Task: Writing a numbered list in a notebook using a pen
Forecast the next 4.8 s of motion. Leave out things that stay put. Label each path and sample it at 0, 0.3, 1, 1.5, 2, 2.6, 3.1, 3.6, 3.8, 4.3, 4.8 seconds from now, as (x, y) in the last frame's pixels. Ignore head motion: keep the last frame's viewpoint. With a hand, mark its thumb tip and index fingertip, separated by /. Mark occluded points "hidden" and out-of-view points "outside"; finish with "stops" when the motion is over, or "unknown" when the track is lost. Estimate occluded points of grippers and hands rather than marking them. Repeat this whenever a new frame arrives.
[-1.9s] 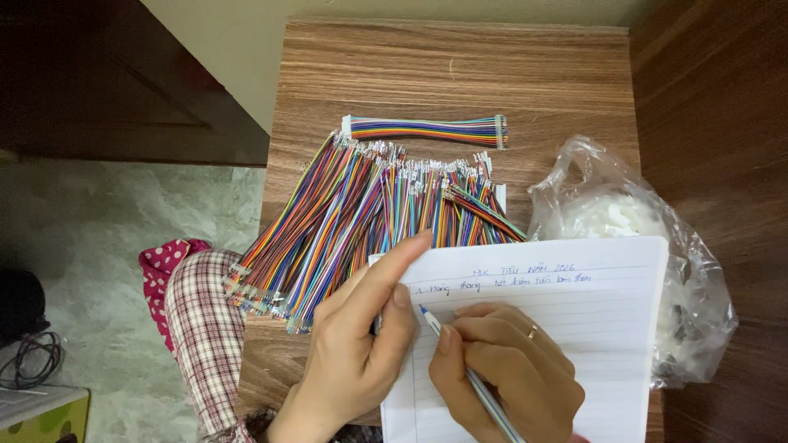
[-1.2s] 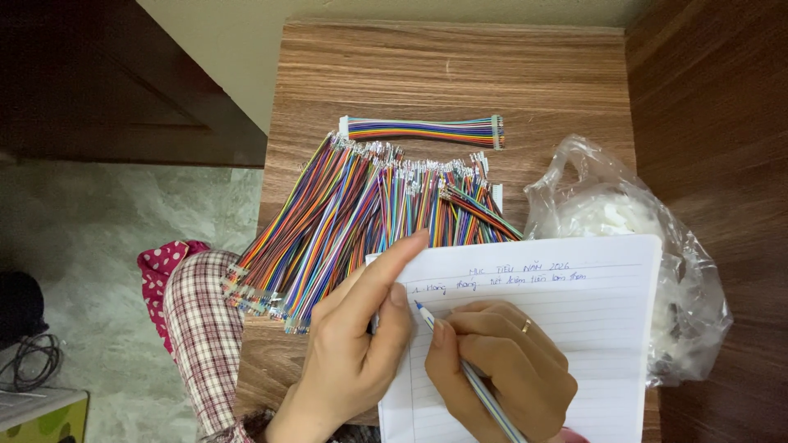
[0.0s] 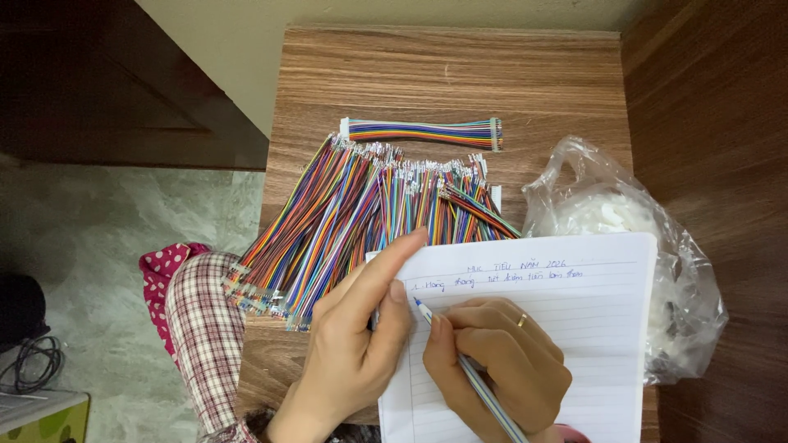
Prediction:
blue and white striped ballpoint pen: (467, 368) (471, 368) (471, 368) (481, 364) (481, 362) (485, 362) (490, 360) (509, 364) (507, 361) (513, 357) (514, 361)
right hand: (436, 316)/(453, 349) (437, 317)/(449, 343) (439, 312)/(458, 349) (456, 311)/(467, 347) (458, 305)/(466, 342) (466, 302)/(470, 344) (472, 297)/(476, 342) (488, 299)/(491, 344) (485, 298)/(490, 339) (496, 294)/(496, 334) (501, 297)/(501, 344)

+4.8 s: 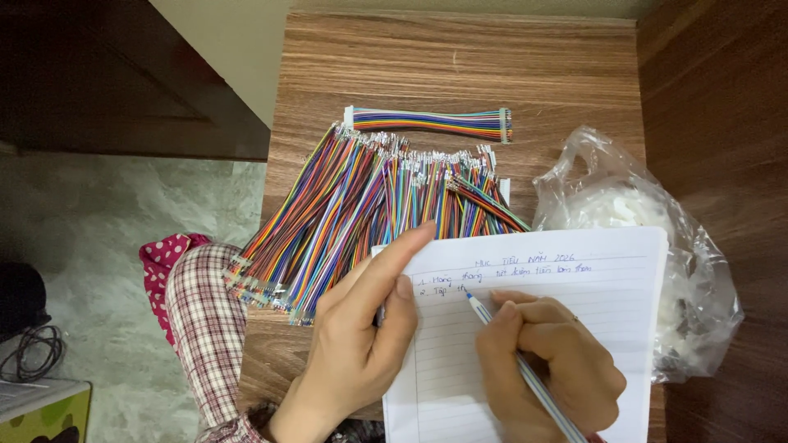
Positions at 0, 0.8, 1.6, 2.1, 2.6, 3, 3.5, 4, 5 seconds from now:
blue and white striped ballpoint pen: (524, 367) (541, 373) (549, 370) (561, 374) (575, 368) (578, 365) (583, 369) (588, 369) (606, 369)
right hand: (511, 300)/(511, 349) (527, 303)/(518, 353) (537, 302)/(528, 351) (549, 303)/(525, 339) (555, 298)/(548, 337) (566, 291)/(552, 333) (568, 294)/(559, 343) (573, 293)/(566, 335) (589, 293)/(581, 347)

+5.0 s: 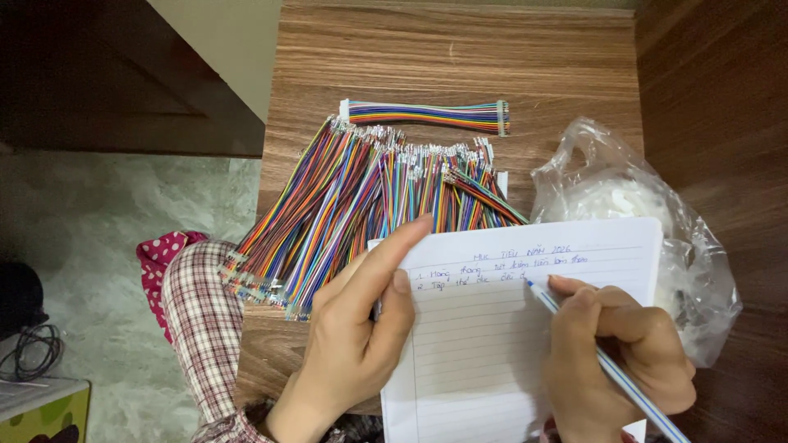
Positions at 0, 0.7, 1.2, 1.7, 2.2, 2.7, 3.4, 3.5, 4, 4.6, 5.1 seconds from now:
blue and white striped ballpoint pen: (603, 358) (607, 357) (604, 355) (589, 378) (469, 366) (469, 368) (485, 364) (484, 365) (491, 364) (491, 359) (505, 364)
right hand: (586, 283)/(577, 337) (591, 280)/(580, 322) (594, 276)/(579, 326) (578, 314)/(536, 303) (444, 316)/(456, 348) (442, 314)/(456, 346) (459, 308)/(469, 348) (458, 308)/(469, 349) (467, 303)/(476, 350) (468, 304)/(474, 345) (480, 304)/(487, 346)

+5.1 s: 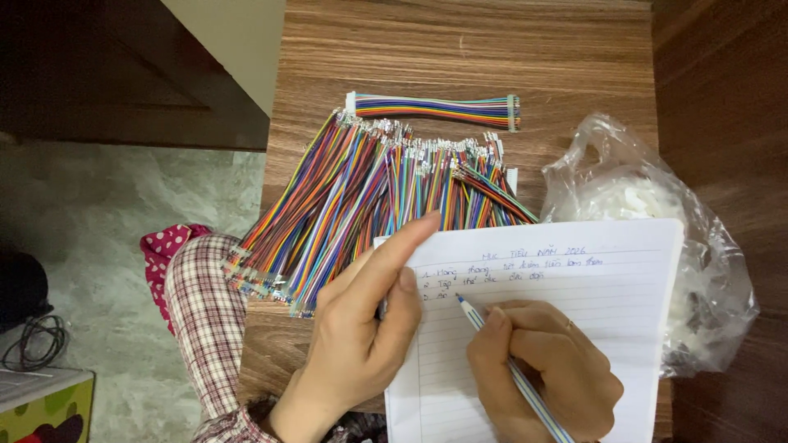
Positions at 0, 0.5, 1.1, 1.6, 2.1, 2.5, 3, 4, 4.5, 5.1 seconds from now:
blue and white striped ballpoint pen: (515, 369) (521, 370) (526, 366) (528, 368) (545, 375) (547, 371) (551, 373) (559, 372) (576, 372) (587, 373)
right hand: (490, 307)/(496, 350) (505, 309)/(511, 359) (514, 305)/(513, 356) (517, 302)/(511, 356) (527, 308)/(519, 352) (531, 302)/(532, 356) (541, 302)/(533, 358) (545, 307)/(538, 361) (560, 304)/(550, 341) (578, 301)/(558, 340)

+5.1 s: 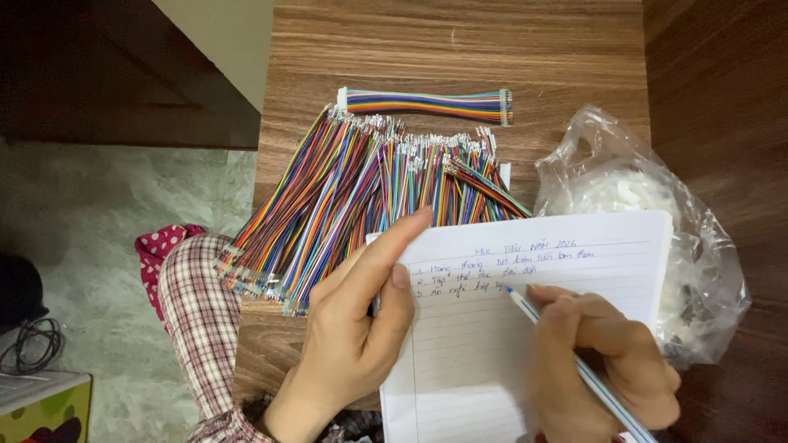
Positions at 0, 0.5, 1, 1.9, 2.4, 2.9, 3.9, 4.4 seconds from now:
blue and white striped ballpoint pen: (580, 365) (593, 367) (597, 362) (597, 361) (604, 360) (615, 361) (620, 362) (641, 361)
right hand: (570, 294)/(551, 333) (574, 298)/(563, 327) (586, 296)/(579, 338) (591, 292)/(576, 333) (594, 291)/(585, 331) (604, 288)/(597, 327) (611, 287)/(600, 328) (629, 296)/(625, 330)

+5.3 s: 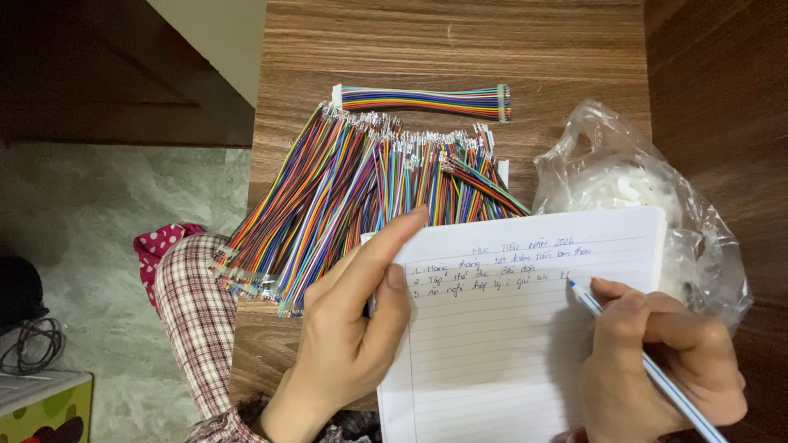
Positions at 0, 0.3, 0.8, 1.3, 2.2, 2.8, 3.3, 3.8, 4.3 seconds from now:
blue and white striped ballpoint pen: (644, 358) (646, 360) (654, 359) (561, 392) (467, 373) (477, 370) (485, 370) stops
right hand: (637, 290)/(626, 338) (640, 292)/(625, 335) (646, 289)/(636, 336) (524, 317)/(505, 356) (452, 318)/(456, 356) (466, 315)/(467, 357) (474, 314)/(477, 360) (476, 314)/(478, 358) (482, 313)/(483, 364)

